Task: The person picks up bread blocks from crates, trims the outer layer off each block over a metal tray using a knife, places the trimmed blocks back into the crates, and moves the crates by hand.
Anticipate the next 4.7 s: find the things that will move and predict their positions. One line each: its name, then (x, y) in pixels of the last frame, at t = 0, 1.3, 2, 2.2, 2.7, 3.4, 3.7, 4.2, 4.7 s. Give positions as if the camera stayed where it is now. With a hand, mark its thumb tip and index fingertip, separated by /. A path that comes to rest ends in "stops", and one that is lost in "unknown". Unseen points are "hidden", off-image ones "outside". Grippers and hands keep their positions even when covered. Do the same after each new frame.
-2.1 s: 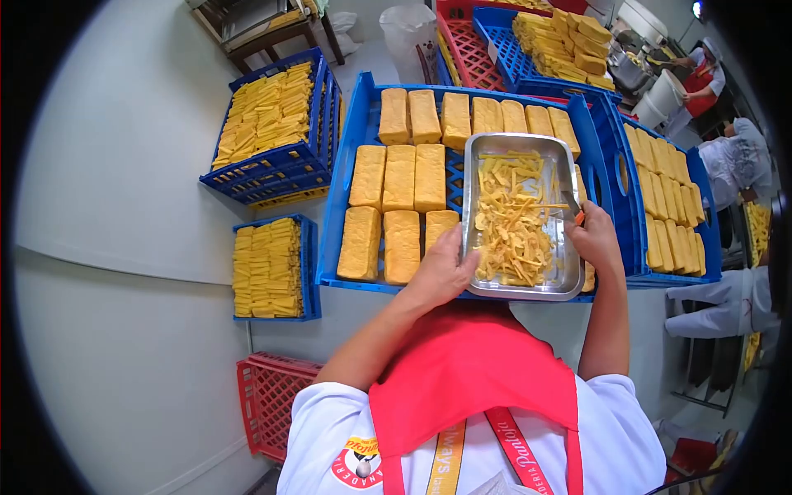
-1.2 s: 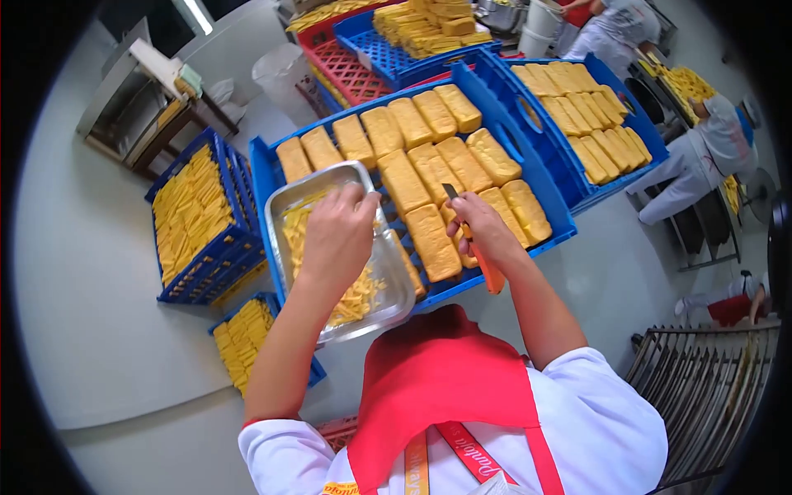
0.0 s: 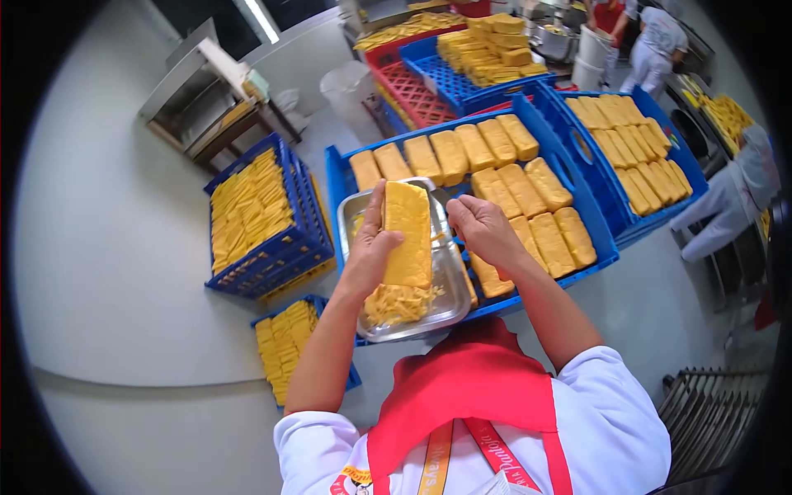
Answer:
orange-handled knife: (455, 235) (439, 267) (404, 246) (404, 237) (407, 240) (394, 255) (420, 236) (420, 244) (418, 245)
yellow bread block: (407, 235) (378, 249) (367, 257) (366, 249) (370, 235) (367, 236) (374, 250) (378, 245) (354, 243)
left hand: (397, 236)/(381, 181) (383, 273)/(360, 222) (380, 285)/(363, 235) (379, 285)/(358, 229) (393, 255)/(363, 216) (383, 248)/(348, 234) (389, 261)/(359, 237) (390, 256)/(364, 232) (333, 224)/(347, 216)
right hand: (450, 202)/(454, 226) (396, 226)/(418, 262) (387, 291)/(415, 256) (386, 263)/(418, 246) (379, 268)/(417, 249) (373, 265)/(409, 269) (391, 231)/(419, 243) (390, 248)/(425, 261) (404, 246)/(422, 261)

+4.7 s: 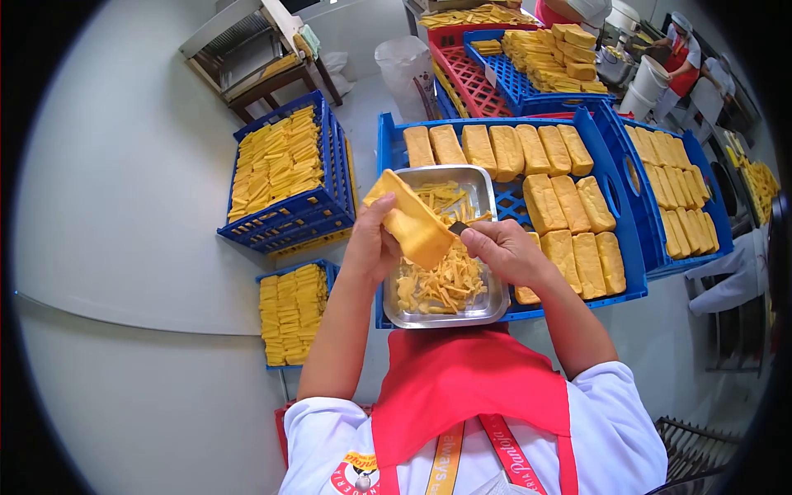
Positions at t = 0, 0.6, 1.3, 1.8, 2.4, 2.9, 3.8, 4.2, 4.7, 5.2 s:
orange-handled knife: (476, 238) (481, 222) (491, 230) (491, 243) (475, 204) (463, 234) (573, 286) (610, 280) (583, 243) (482, 249)
yellow bread block: (410, 220) (428, 240) (437, 230) (428, 224) (423, 238) (416, 227) (517, 199) (503, 198) stops
yellow bread block: (526, 292) (526, 292) (526, 292) (526, 292) (526, 292) (526, 292) (526, 292) (567, 265) (552, 207) (444, 245)
left hand: (390, 194)/(402, 189) (416, 207)/(440, 213) (418, 200)/(437, 203) (415, 203)/(424, 201) (416, 250)/(398, 184) (408, 238)/(395, 179) (510, 202)/(539, 203) (521, 266)/(545, 269) (494, 253)/(505, 199) (429, 269)/(426, 221)
right hand: (464, 235)/(475, 254) (441, 281)/(473, 227) (437, 267)/(475, 229) (438, 272)/(477, 250) (461, 198)/(468, 209) (444, 227)/(450, 239) (550, 300)/(572, 297) (585, 284)/(598, 289) (580, 233)/(571, 252) (457, 243)/(478, 254)

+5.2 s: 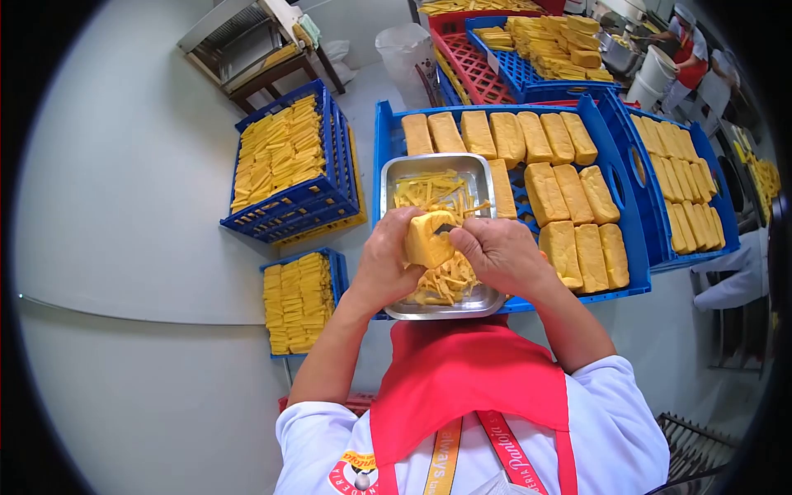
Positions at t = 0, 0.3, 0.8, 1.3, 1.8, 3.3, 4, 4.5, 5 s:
orange-handled knife: (476, 241) (470, 263) (482, 240) (483, 251) (567, 225) (535, 238) (487, 255) (489, 246) (484, 242)
yellow bread block: (429, 239) (413, 222) (415, 230) (416, 223) (485, 208) (517, 283) stops
yellow bread block: (544, 193) (544, 193) (544, 193) (544, 193) (544, 193) (465, 225) (418, 230) (405, 228) (417, 227)
left hand: (423, 261)/(419, 212) (420, 252)/(405, 203) (394, 202)/(419, 207) (396, 197)/(417, 200) (507, 203)/(457, 163) (456, 243)/(454, 197) (411, 246)/(403, 207) (395, 206)/(411, 200) (403, 197)/(422, 199)
right hand: (450, 235)/(473, 246) (443, 262)/(467, 276) (447, 235)/(471, 241) (432, 264)/(467, 263) (544, 216)/(543, 228) (509, 222)/(522, 238) (452, 260)/(475, 265) (457, 242)/(482, 250) (441, 246)/(465, 245)

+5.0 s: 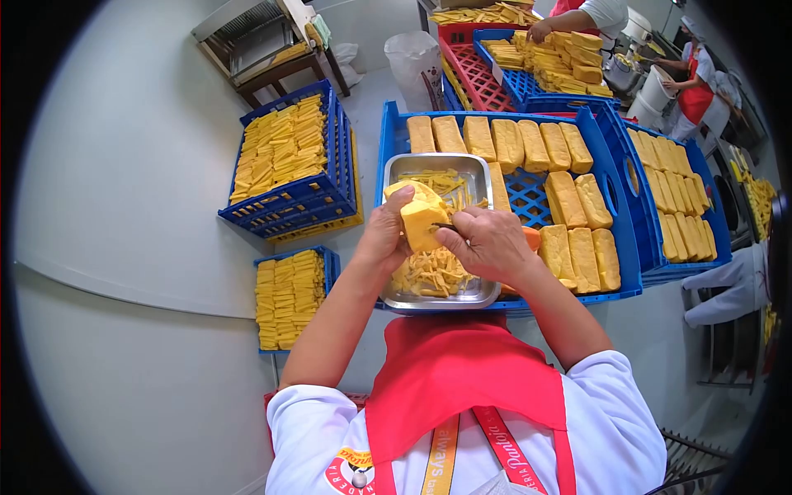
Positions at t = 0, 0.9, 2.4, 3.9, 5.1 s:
orange-handled knife: (483, 233) (618, 266) (506, 228) (486, 242) (606, 315)
yellow bread block: (420, 215) (533, 168) (522, 193) stops
yellow bread block: (557, 255) (557, 255) (458, 218) (419, 204) (542, 250)
left hand: (407, 186)/(424, 192) (554, 168)/(508, 126) (446, 230)/(454, 189) (408, 182)/(424, 188) (554, 209)/(581, 204)
right hand: (441, 233)/(464, 235) (596, 257)/(603, 273) (482, 214)/(494, 228) (436, 260)/(464, 246) (616, 272)/(599, 277)

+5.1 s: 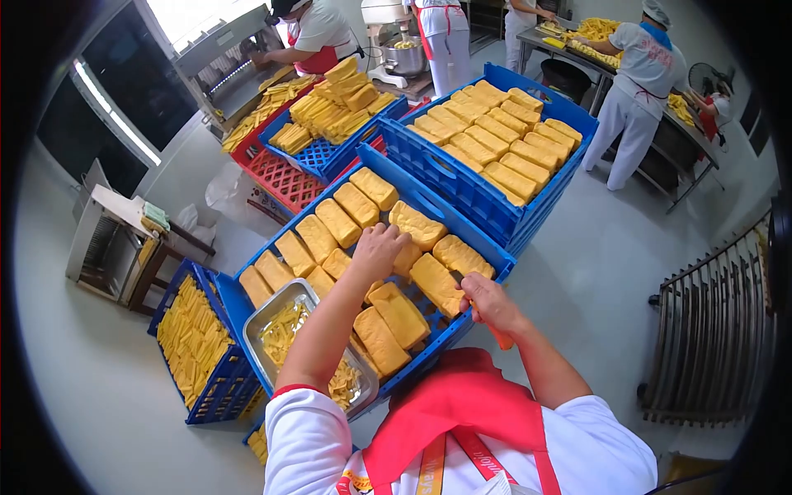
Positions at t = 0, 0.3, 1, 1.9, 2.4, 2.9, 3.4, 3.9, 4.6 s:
orange-handled knife: (486, 318) (447, 275) (318, 351) (303, 354) (324, 354) (294, 327) (343, 374) (431, 293) (492, 273)
yellow bread block: (398, 252) (364, 259) (275, 369) (270, 370) (272, 359) (284, 371) (260, 352) (356, 253) (373, 259)
left hand: (385, 263)/(403, 238) (372, 276)/(355, 239) (288, 379)/(258, 358) (246, 359)/(266, 351) (254, 355)/(266, 346) (283, 382)/(250, 345) (259, 363)/(233, 338) (340, 264)/(365, 237) (429, 292)/(453, 276)
right hand: (462, 281)/(457, 292) (436, 269)/(443, 282) (290, 368)/(319, 358) (278, 369)/(301, 360) (301, 391)/(323, 371) (278, 326)/(297, 335) (309, 395)/(328, 385) (402, 302)/(429, 308) (470, 275)/(485, 288)

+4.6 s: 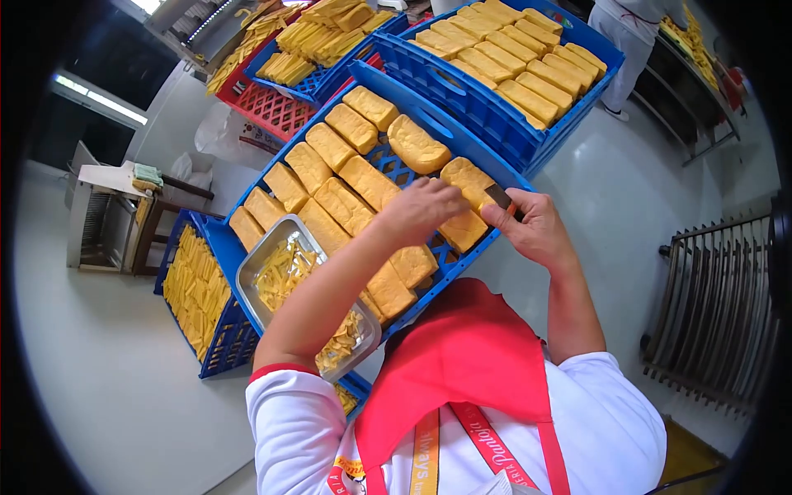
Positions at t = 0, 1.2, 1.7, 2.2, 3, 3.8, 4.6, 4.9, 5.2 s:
orange-handled knife: (511, 207) (302, 326) (320, 315) (306, 315) (334, 302) (478, 245) (357, 256) (298, 304) (293, 315)
yellow bread block: (455, 223) (282, 329) (270, 321) (271, 320) (258, 316) (432, 225) stops
yellow bread block: (418, 144) (418, 144) (418, 144) (418, 144) (418, 144) (419, 144) (313, 255) (286, 305) (282, 308)
left hand: (436, 223)/(464, 205) (283, 347)/(246, 330) (280, 336)/(240, 326) (236, 332)/(257, 307) (242, 328)/(228, 322) (393, 160)/(411, 126) (334, 280)/(277, 249) (298, 325)/(246, 313) (289, 329)/(242, 323)
right hand: (485, 207)/(503, 223) (277, 337)/(305, 326) (302, 339)/(335, 318) (282, 329)/(306, 318) (316, 348)/(327, 311) (449, 246)/(464, 229) (330, 255)/(360, 257) (272, 312)/(299, 307) (265, 328)/(300, 328)

